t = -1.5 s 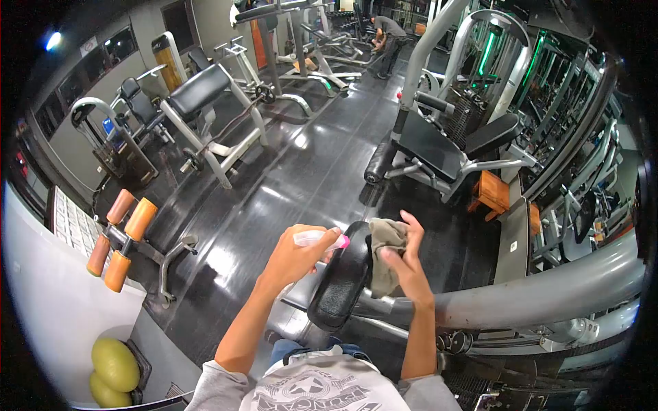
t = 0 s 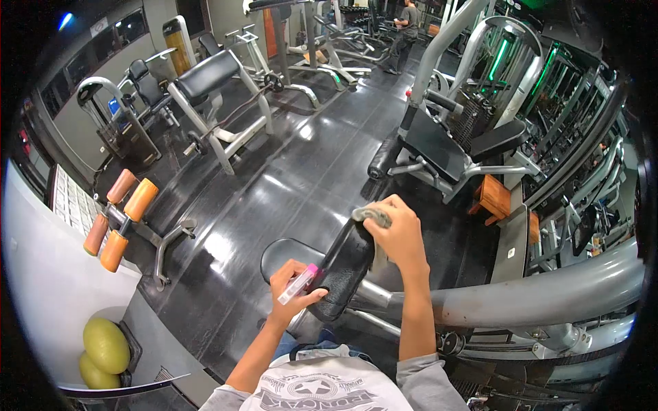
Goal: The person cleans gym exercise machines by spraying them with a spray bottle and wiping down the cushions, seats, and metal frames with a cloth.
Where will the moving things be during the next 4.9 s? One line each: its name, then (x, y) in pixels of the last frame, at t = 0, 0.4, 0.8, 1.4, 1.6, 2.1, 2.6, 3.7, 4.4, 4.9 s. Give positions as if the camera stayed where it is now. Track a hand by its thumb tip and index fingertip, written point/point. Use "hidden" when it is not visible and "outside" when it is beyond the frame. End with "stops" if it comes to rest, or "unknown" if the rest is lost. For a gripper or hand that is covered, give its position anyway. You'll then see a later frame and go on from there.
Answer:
clear spray bottle with pink nozzle: (298, 285) (298, 285) (294, 286) (280, 296) (267, 306) (249, 325) (251, 336) (251, 343) stops
grey-beige cleaning cloth: (372, 219) (354, 245) (357, 237) (330, 305) (339, 270) (324, 319) (318, 306) (308, 316) (304, 313) (310, 315)
left hand: (330, 288)/(309, 274) (329, 287)/(309, 274) (325, 289)/(307, 279) (300, 291)/(298, 290) (288, 303)/(285, 302) (268, 321)/(265, 324) (270, 331)/(266, 335) (269, 334)/(265, 338) (259, 335)/(257, 339) (260, 333)/(258, 339)
right hand: (364, 220)/(365, 208) (347, 259)/(346, 240) (349, 252)/(347, 234) (327, 317)/(320, 301) (330, 282)/(329, 261) (318, 326)/(315, 314) (309, 313)/(311, 291) (302, 317)/(300, 311) (298, 318)/(297, 312) (307, 322)/(303, 315)

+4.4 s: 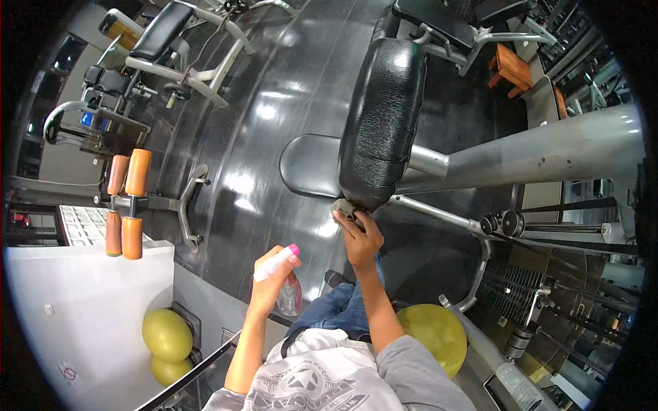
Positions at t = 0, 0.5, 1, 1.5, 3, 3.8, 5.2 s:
clear spray bottle with pink nozzle: (283, 273) (284, 271) (288, 270) (283, 264) (433, 134) (397, 195) (389, 216)
grey-beige cleaning cloth: (345, 210) (353, 214) (360, 218) (370, 237) (430, 156) (419, 89) (411, 123)
left hand: (295, 254)/(295, 262) (297, 252)/(297, 260) (302, 252)/(302, 260) (298, 244)/(300, 252) (456, 125)/(426, 127) (383, 145)/(397, 175) (349, 152)/(379, 176)
right hand: (339, 219)/(336, 211) (352, 223)/(345, 216) (354, 223)/(348, 217) (374, 240)/(378, 220) (440, 143)/(432, 127) (412, 90)/(419, 71) (403, 109)/(414, 90)

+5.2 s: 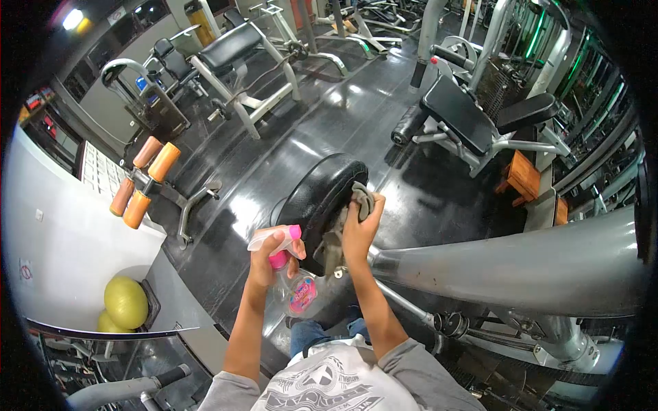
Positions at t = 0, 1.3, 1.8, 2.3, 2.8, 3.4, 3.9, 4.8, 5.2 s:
clear spray bottle with pink nozzle: (288, 271) (270, 291) (274, 296) (283, 297) (345, 255) (345, 252) (285, 267) stops
grey-beige cleaning cloth: (347, 218) (339, 224) (332, 266) (320, 284) (360, 267) (361, 258) (358, 217) (361, 213) (337, 246)
left hand: (274, 226)/(294, 247) (260, 259)/(278, 270) (264, 265)/(280, 276) (291, 279)/(295, 287) (359, 249)/(343, 247) (363, 243)/(346, 246) (303, 248)/(302, 260) (290, 245)/(298, 256) (288, 245)/(296, 256)
right hand: (346, 205)/(359, 193) (334, 219)/(338, 203) (325, 259)/(331, 242) (316, 287)/(315, 270) (356, 267)/(360, 252) (351, 261)/(359, 245) (364, 202)/(370, 190) (371, 192)/(373, 180) (336, 248)/(342, 230)

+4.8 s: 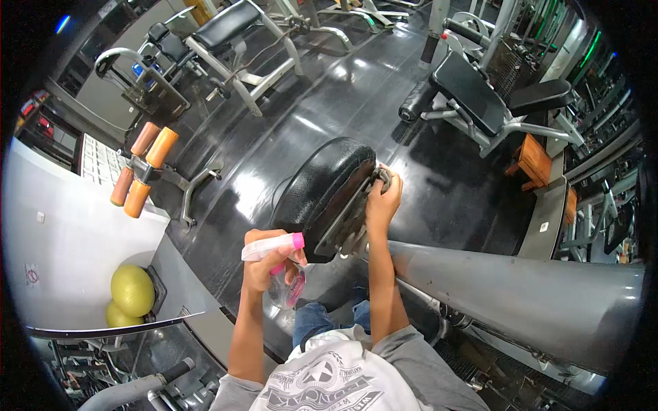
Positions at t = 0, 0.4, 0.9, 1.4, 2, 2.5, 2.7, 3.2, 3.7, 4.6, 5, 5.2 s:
clear spray bottle with pink nozzle: (280, 265) (278, 265) (281, 269) (285, 272) (285, 272) (282, 272) (281, 271) (282, 273) (282, 274) (281, 294) (285, 299) (284, 300)
grey-beige cleaning cloth: (368, 200) (341, 237) (357, 215) (351, 221) (341, 235) (328, 259) (343, 245) (336, 256) (331, 260) (332, 267) (337, 258) (341, 251)
left hand: (287, 244)/(297, 254) (285, 245)/(295, 254) (283, 243)/(294, 253) (281, 248)/(294, 254) (280, 249)/(294, 254) (278, 250)/(293, 256) (279, 250)/(293, 257) (274, 257)/(291, 261) (272, 263)/(291, 267) (284, 277)/(290, 283) (286, 283)/(292, 288) (288, 285)/(293, 291)
right hand: (379, 177)/(382, 164) (340, 239)/(347, 220) (352, 218)/(364, 205) (349, 221)/(359, 209) (340, 234)/(347, 222) (322, 258)/(332, 250) (337, 244)/(347, 238) (328, 254)/(339, 244) (324, 262)/(335, 250) (327, 263)/(333, 258) (338, 252)/(343, 249) (343, 244)/(347, 241)

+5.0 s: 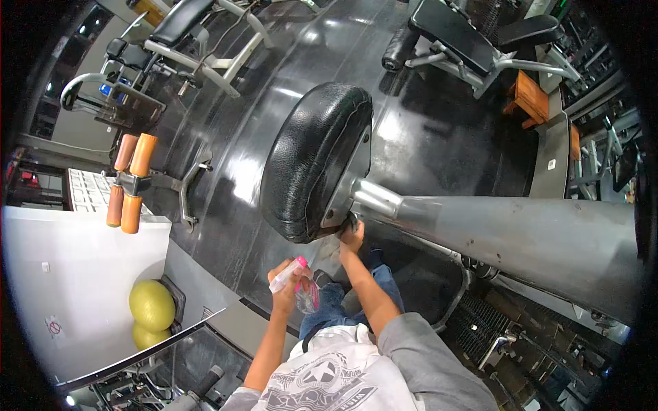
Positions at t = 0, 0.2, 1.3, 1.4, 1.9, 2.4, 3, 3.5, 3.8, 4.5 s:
clear spray bottle with pink nozzle: (298, 284) (298, 285) (326, 268) (329, 267) (331, 271) (320, 275) (320, 281) (340, 271) (361, 256) (336, 284)
grey-beige cleaning cloth: (347, 224) (350, 216) (374, 211) (380, 216) (385, 216) (368, 194) (374, 213) (395, 260) (393, 256) (366, 221)
left hand: (296, 266)/(304, 269) (299, 268)/(306, 272) (341, 252)/(343, 256) (346, 253)/(347, 257) (346, 259)/(348, 263) (331, 262)/(335, 263) (330, 267)/(334, 269) (350, 249)/(356, 251) (362, 221)/(369, 229) (327, 256)/(342, 258)
right hand: (347, 218)/(352, 214) (350, 208)/(354, 204) (373, 175)/(371, 169) (386, 181)/(387, 180) (385, 184)/(386, 183) (376, 209)/(368, 202) (390, 226)/(386, 221) (396, 247)/(393, 235) (406, 240)/(399, 237) (366, 223)/(362, 215)

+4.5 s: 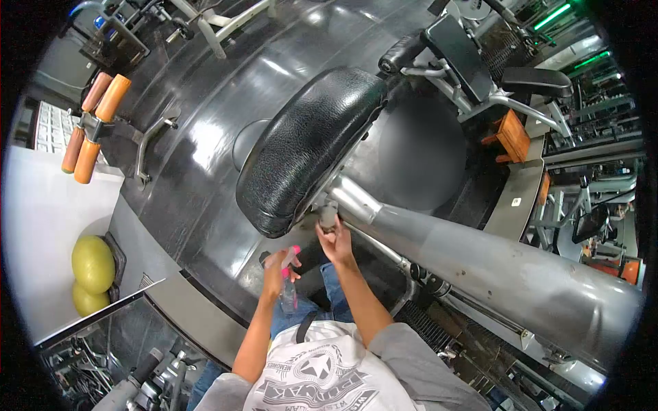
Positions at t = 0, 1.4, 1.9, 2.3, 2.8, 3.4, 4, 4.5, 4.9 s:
clear spray bottle with pink nozzle: (287, 277) (292, 279) (286, 287) (284, 293) (280, 294) (268, 297) (272, 290) (277, 291) (283, 296)
grey-beige cleaning cloth: (327, 217) (337, 236) (372, 249) (340, 235) (352, 253) (337, 203) (389, 215) (442, 199) (376, 218)
left hand: (282, 246)/(296, 251) (291, 248)/(303, 252) (291, 258)/(304, 259) (292, 267)/(303, 268) (283, 268)/(297, 268) (262, 268)/(280, 272) (269, 260)/(287, 267) (276, 261)/(293, 266) (287, 266)/(303, 271)
right hand: (327, 218)/(323, 210) (352, 221)/(348, 218) (390, 238)/(397, 231) (355, 228)/(367, 226) (353, 265)/(356, 252) (333, 217)/(331, 207) (375, 244)/(368, 228) (402, 225)/(399, 204) (361, 238)/(355, 230)

